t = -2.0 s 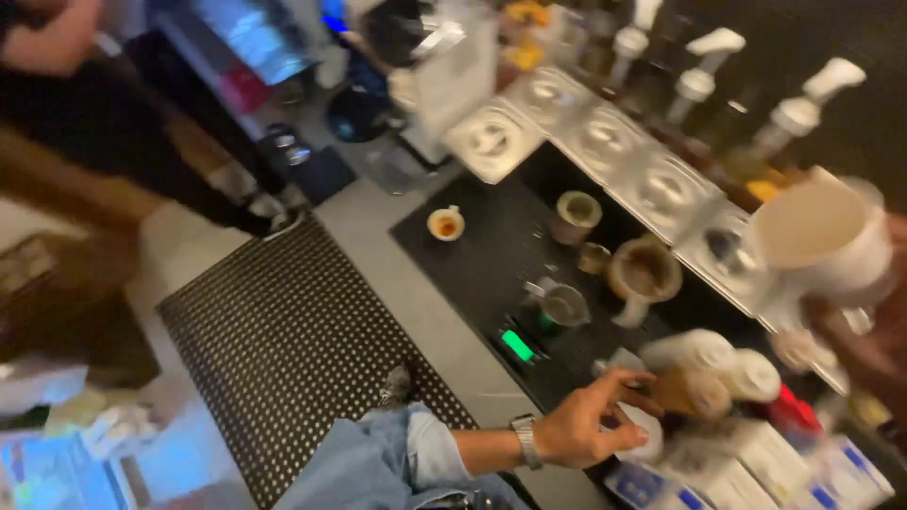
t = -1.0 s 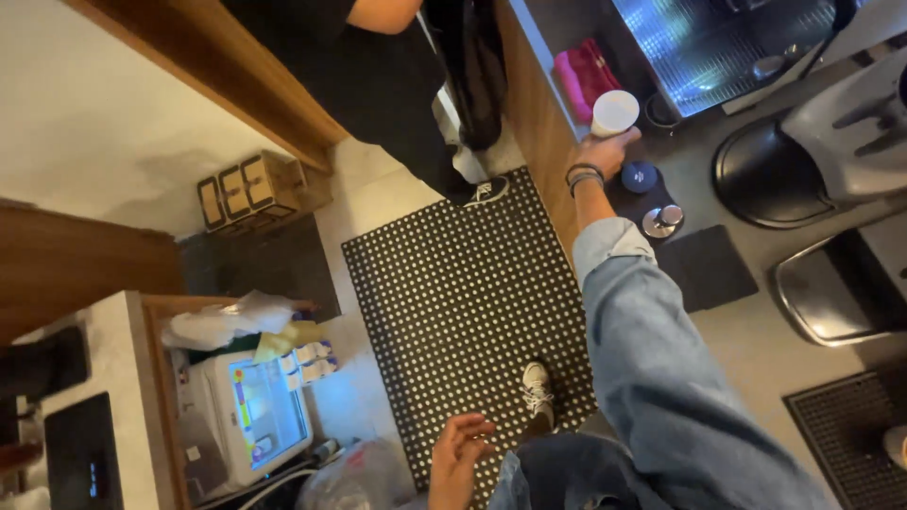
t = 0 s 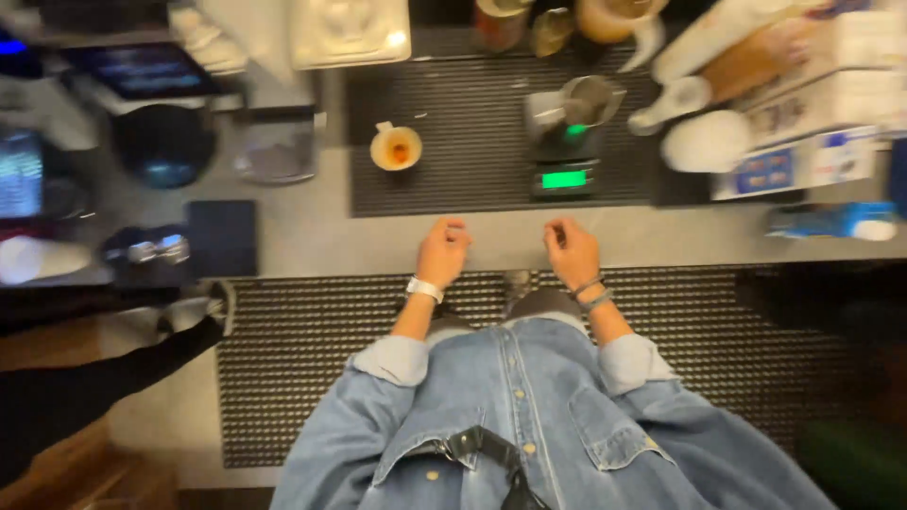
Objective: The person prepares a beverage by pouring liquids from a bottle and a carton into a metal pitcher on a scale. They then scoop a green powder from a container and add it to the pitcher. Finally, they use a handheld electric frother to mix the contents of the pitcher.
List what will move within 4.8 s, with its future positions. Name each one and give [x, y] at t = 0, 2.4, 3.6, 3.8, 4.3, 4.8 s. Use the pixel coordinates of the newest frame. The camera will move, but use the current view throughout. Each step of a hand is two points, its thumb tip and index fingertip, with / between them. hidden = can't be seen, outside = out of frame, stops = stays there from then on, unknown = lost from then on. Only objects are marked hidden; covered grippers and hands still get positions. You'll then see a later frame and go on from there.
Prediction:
white squeeze bottle: [706, 41] hidden [790, 9] [791, 9] [817, 10] [816, 11]
left hand: [464, 232]/[463, 224] [531, 201]/[524, 181] [555, 205]/[522, 169] stops

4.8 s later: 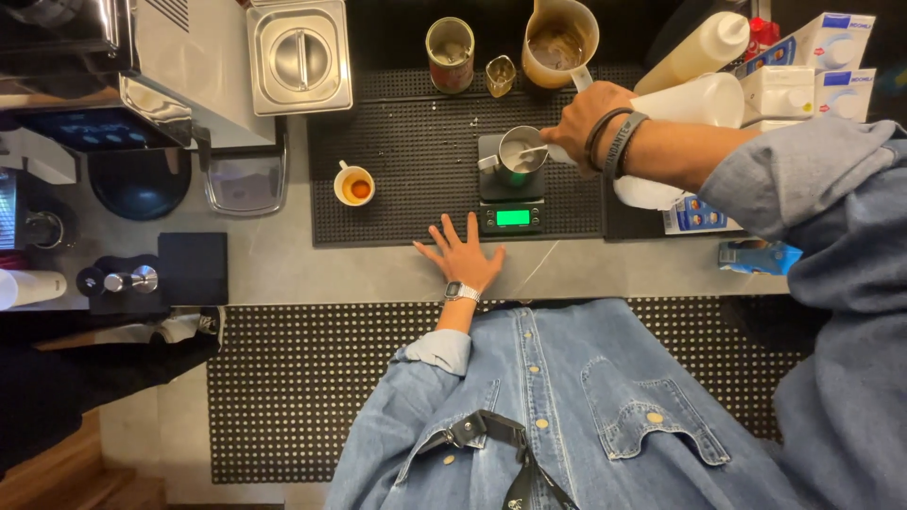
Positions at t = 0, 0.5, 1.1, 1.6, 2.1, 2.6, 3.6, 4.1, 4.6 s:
white squeeze bottle: [670, 111] [677, 110] [680, 109] [680, 109] [679, 112] [679, 114] [677, 126] [710, 148] [672, 14]
left hand: [502, 246]/[472, 214] [500, 246]/[471, 213] [501, 242]/[471, 213] [500, 239]/[472, 214] [499, 239]/[472, 213] [498, 240]/[472, 213] [499, 241]/[472, 213] [534, 256]/[533, 221] [541, 237]/[536, 213]
right hand: [585, 158]/[547, 135] [587, 159]/[548, 130] [584, 156]/[555, 131] [584, 159]/[553, 133] [581, 159]/[552, 134] [579, 158]/[552, 135] [585, 156]/[547, 135] [656, 184]/[643, 119] [671, 13]/[730, 5]

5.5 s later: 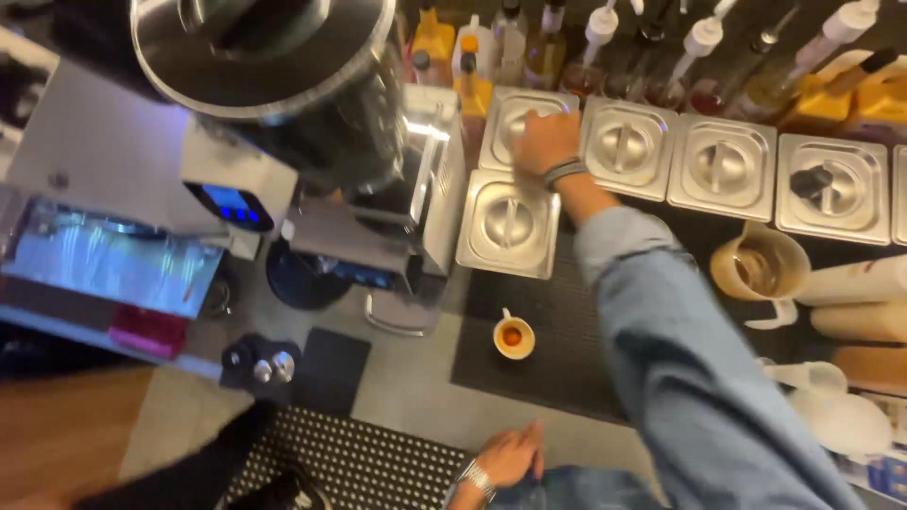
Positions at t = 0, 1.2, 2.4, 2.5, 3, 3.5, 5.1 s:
steel container lid: [524, 130] [645, 140] stops
powder scoop: hidden hidden [536, 136] [543, 131] [619, 183] [748, 346] hidden
left hand: [539, 422]/[541, 461] [456, 393]/[462, 379] [464, 402]/[467, 387] [471, 404]/[474, 389] [553, 422]/[550, 409] [619, 428]/[605, 398] [536, 415]/[520, 387]
right hand: [526, 139]/[536, 130] [530, 142]/[536, 147] [553, 129]/[551, 135] [560, 130]/[560, 132] [647, 182]/[653, 186] [775, 348]/[773, 352] [623, 155]/[634, 156]

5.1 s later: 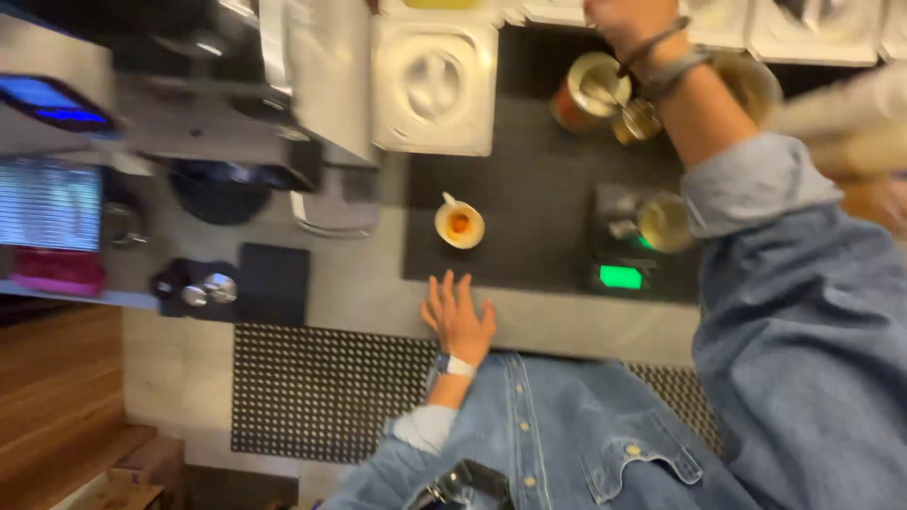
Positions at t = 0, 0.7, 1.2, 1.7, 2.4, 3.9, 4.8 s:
powder scoop: hidden outside outside [664, 73] [704, 210] [695, 216] [699, 218]
left hand: [487, 302]/[468, 277] [469, 296]/[442, 258] [480, 293]/[451, 258] [532, 308]/[509, 267] [563, 299]/[550, 263] stops
right hand: outside outside outside [734, 62]/[730, 80] [709, 224]/[711, 225] [701, 237]/[707, 237] [708, 239]/[712, 236]

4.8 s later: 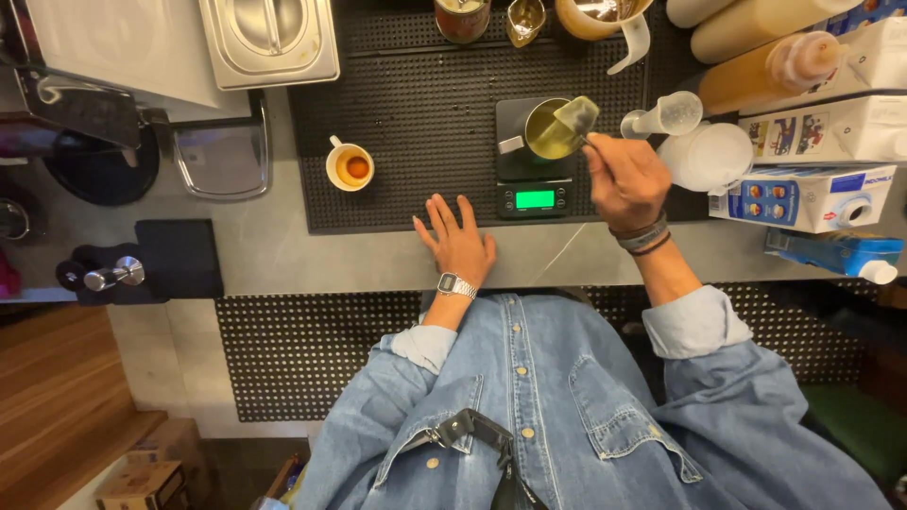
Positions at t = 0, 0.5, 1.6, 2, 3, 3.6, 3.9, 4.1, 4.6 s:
powder scoop: [575, 118] [609, 107] outside outside [598, 97] [597, 112] [614, 114] [652, 111] outside
left hand: [485, 237]/[461, 196] [485, 236]/[461, 196] [374, 239]/[352, 220] [354, 242]/[321, 208] [475, 250]/[468, 216] [499, 250]/[491, 223] [527, 255]/[522, 233] [544, 258]/[548, 220] [552, 242]/[572, 206]
right hand: [588, 141]/[591, 136] [632, 128]/[636, 123] unknown

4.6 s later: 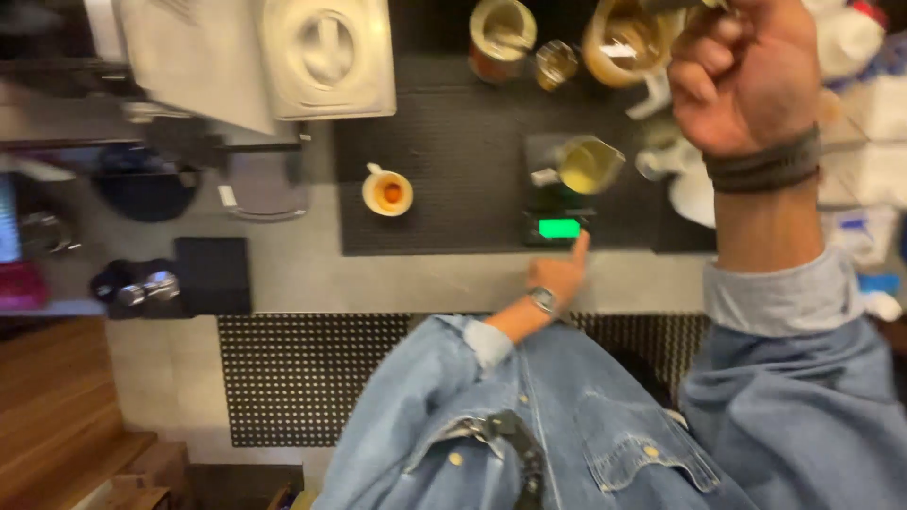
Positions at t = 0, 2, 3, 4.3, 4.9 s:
open blue and white milk carton: [855, 234] [855, 234] [720, 301] [645, 221] [642, 234]
left hand: [567, 269]/[586, 235] [594, 287]/[586, 269] [649, 328]/[657, 254] [470, 231]/[456, 189] [490, 250]/[470, 195]
right hand: outside/[747, 28] outside [673, 323]/[821, 315] [630, 212]/[707, 175] [624, 220]/[695, 178]

